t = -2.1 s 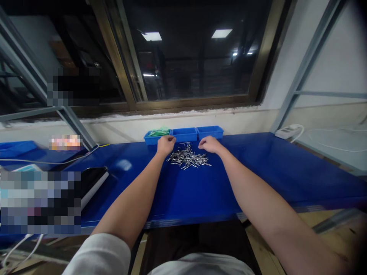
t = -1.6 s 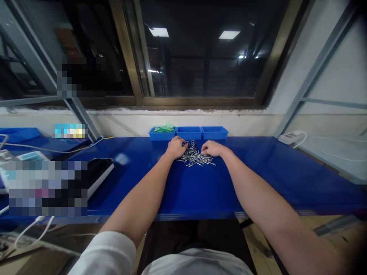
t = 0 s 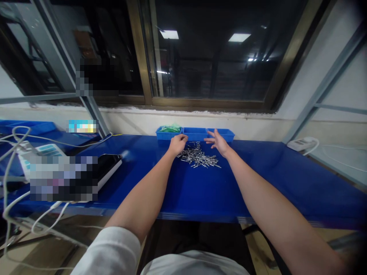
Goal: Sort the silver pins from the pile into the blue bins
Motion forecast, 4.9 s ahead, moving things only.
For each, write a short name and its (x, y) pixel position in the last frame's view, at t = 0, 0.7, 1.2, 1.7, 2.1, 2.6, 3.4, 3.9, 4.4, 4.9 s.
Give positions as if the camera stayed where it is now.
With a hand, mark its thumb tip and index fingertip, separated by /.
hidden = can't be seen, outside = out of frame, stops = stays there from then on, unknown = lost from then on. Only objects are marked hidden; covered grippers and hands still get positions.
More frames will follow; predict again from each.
left hand: (187, 139)/(189, 139) (195, 149)/(196, 149) (201, 149)/(202, 150) (191, 143)/(194, 141) (186, 141)/(192, 140) (189, 145)/(192, 143) (199, 147)/(200, 147) (195, 141)/(195, 142) (189, 138)/(190, 140) (192, 148)/(193, 147)
right hand: (215, 130)/(207, 133) (208, 156)/(207, 156) (203, 149)/(202, 149) (205, 138)/(207, 150) (215, 129)/(204, 130) (204, 150)/(205, 151) (203, 147)/(201, 148) (202, 144)/(203, 150) (209, 133)/(207, 127) (203, 149)/(198, 147)

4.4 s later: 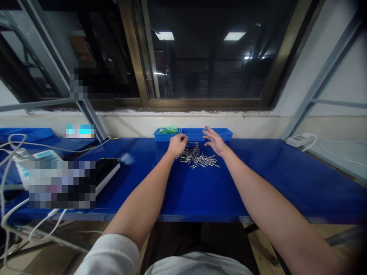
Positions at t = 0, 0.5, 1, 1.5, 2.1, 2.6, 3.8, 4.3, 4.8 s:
left hand: (187, 139)/(188, 140) (190, 148)/(191, 147) (193, 152)/(195, 152) (193, 152)/(195, 152) (198, 147)/(199, 148) (192, 141)/(191, 141) (190, 149)/(192, 148) (192, 150)/(192, 148) (198, 147)/(197, 152)
right hand: (207, 133)/(204, 127) (201, 149)/(196, 147) (202, 152)/(197, 152) (202, 154)/(201, 155) (197, 144)/(198, 144) (197, 144)/(202, 152) (213, 153)/(210, 152) (216, 156)/(213, 156) (201, 150)/(202, 150)

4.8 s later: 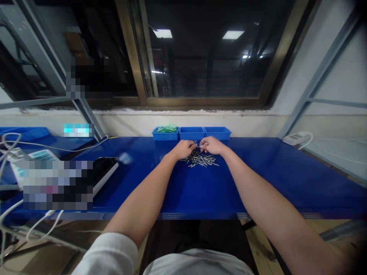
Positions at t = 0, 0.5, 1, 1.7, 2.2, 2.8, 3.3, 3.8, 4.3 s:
left hand: (197, 146)/(195, 150) (196, 142)/(193, 146) (192, 143)/(191, 145) (194, 146)/(193, 147) (196, 147)/(196, 145) (198, 144)/(197, 144) (194, 139)/(192, 135) (195, 143)/(194, 139) (197, 147)/(199, 144)
right hand: (200, 149)/(201, 148) (200, 143)/(203, 146) (213, 140)/(212, 135) (205, 154)/(206, 154) (199, 150)/(201, 150) (201, 140)/(202, 143) (213, 140)/(216, 130) (203, 155)/(204, 154) (198, 146)/(198, 147)

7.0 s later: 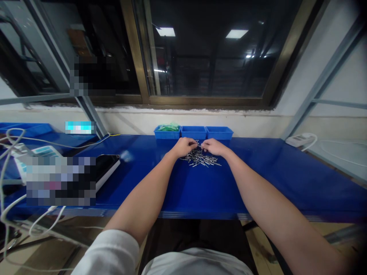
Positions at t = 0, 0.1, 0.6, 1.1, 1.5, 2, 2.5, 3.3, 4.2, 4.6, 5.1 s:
silver pin: hidden hidden hidden hidden hidden hidden hidden (199, 142) (206, 133) (209, 130) (209, 130)
left hand: (197, 146)/(198, 146) (197, 146)/(198, 147) (197, 144)/(197, 146) (195, 139)/(195, 141) (195, 143)/(195, 143) (200, 169)/(199, 144) (202, 159)/(196, 144) (198, 146)/(198, 143) (193, 140)/(194, 140) (191, 141)/(192, 141) (192, 144)/(193, 144)
right hand: (202, 146)/(202, 150) (201, 145)/(201, 148) (201, 142)/(201, 142) (206, 139)/(207, 142) (214, 136)/(213, 133) (215, 166)/(208, 155) (203, 154)/(202, 150) (202, 142)/(202, 143) (215, 130)/(212, 130) (215, 132)/(211, 135) (203, 149)/(205, 150)

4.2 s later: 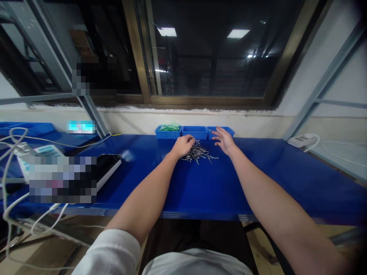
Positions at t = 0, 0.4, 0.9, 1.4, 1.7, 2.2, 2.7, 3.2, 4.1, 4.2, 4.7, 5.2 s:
right hand: (216, 130)/(214, 130) (216, 132)/(212, 135) (204, 149)/(206, 150) (202, 147)/(203, 150) (205, 147)/(205, 148) (204, 145)/(203, 147) (201, 139)/(202, 141) (218, 127)/(219, 126) (205, 151)/(205, 152) (205, 150)/(205, 152) (200, 143)/(200, 144) (203, 140)/(206, 145)

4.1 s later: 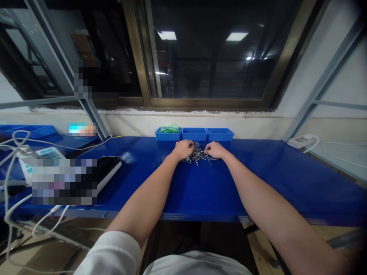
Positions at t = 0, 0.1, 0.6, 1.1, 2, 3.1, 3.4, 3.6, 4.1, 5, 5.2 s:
right hand: (205, 153)/(205, 154) (205, 152)/(205, 153) (200, 145)/(200, 146) (202, 141)/(206, 147) (209, 148)/(208, 147) (199, 152)/(201, 154) (199, 153)/(201, 155) (203, 148)/(203, 150) (202, 143)/(201, 144) (220, 144)/(216, 143) (217, 148)/(214, 147)

